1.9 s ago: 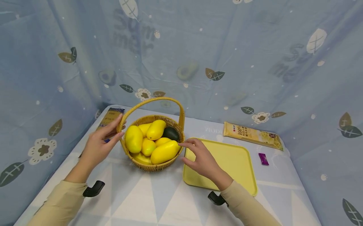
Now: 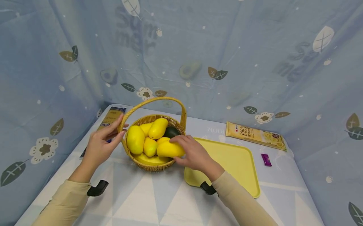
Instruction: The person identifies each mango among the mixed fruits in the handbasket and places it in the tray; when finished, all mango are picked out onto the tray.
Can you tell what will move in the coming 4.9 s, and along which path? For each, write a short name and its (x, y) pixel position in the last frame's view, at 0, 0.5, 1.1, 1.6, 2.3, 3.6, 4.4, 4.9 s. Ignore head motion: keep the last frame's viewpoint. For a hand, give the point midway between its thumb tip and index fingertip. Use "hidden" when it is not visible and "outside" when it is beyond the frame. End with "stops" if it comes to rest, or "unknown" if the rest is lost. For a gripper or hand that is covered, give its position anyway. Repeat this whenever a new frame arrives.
yellow mango: (171, 149) (188, 149) (204, 144) stops
right hand: (170, 150) (186, 150) (202, 143) (200, 144) (199, 144) (174, 142) (162, 146) (164, 145)

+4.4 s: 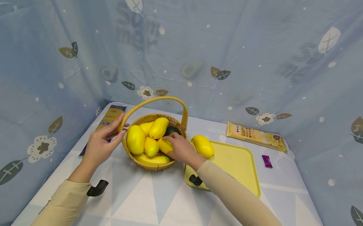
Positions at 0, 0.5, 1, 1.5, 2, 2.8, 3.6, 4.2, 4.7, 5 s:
yellow mango: (166, 146) (167, 145) (173, 145) (174, 145) (182, 143) (223, 145) (225, 150) stops
right hand: (163, 146) (165, 145) (171, 144) (172, 145) (180, 143) (222, 144) (225, 150) (227, 150) (225, 148) (217, 145)

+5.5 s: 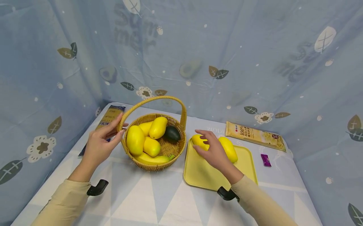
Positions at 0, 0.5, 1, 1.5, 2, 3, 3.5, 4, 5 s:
yellow mango: (158, 127) (158, 127) (158, 128) (156, 127) (153, 126) (155, 129) (168, 134) (198, 144) (248, 153)
right hand: (193, 139) (168, 132) (158, 125) (154, 124) (151, 125) (151, 128) (166, 133) (196, 144) (247, 152)

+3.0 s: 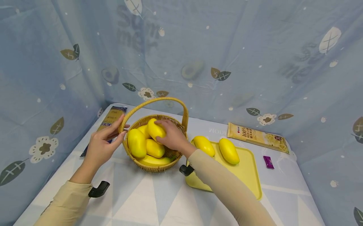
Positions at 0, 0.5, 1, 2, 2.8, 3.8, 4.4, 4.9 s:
yellow mango: (157, 131) (170, 135) (200, 146) (251, 155) stops
right hand: (153, 130) (168, 134) (198, 145) (249, 154) (249, 155) (213, 150) (176, 151) (153, 142)

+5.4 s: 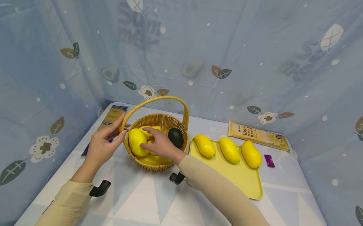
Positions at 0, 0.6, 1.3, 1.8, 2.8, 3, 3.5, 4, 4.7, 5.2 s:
yellow mango: (138, 143) (138, 143) (138, 144) (149, 144) (203, 162) (203, 167) (201, 170) (204, 170) stops
right hand: (139, 137) (135, 139) (134, 141) (146, 141) (199, 161) (200, 165) (198, 168) (200, 165) (195, 155) (175, 143)

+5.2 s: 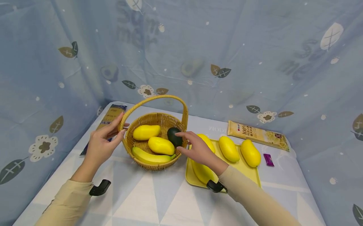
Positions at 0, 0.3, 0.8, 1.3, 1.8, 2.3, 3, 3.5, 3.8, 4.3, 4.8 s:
yellow mango: (161, 146) (161, 146) (157, 146) (155, 147) (158, 144) (168, 142) (208, 155) (227, 169) (228, 174) stops
right hand: (174, 143) (161, 141) (153, 145) (153, 146) (155, 143) (166, 141) (203, 154) (224, 168) (225, 172) (226, 169) (215, 158)

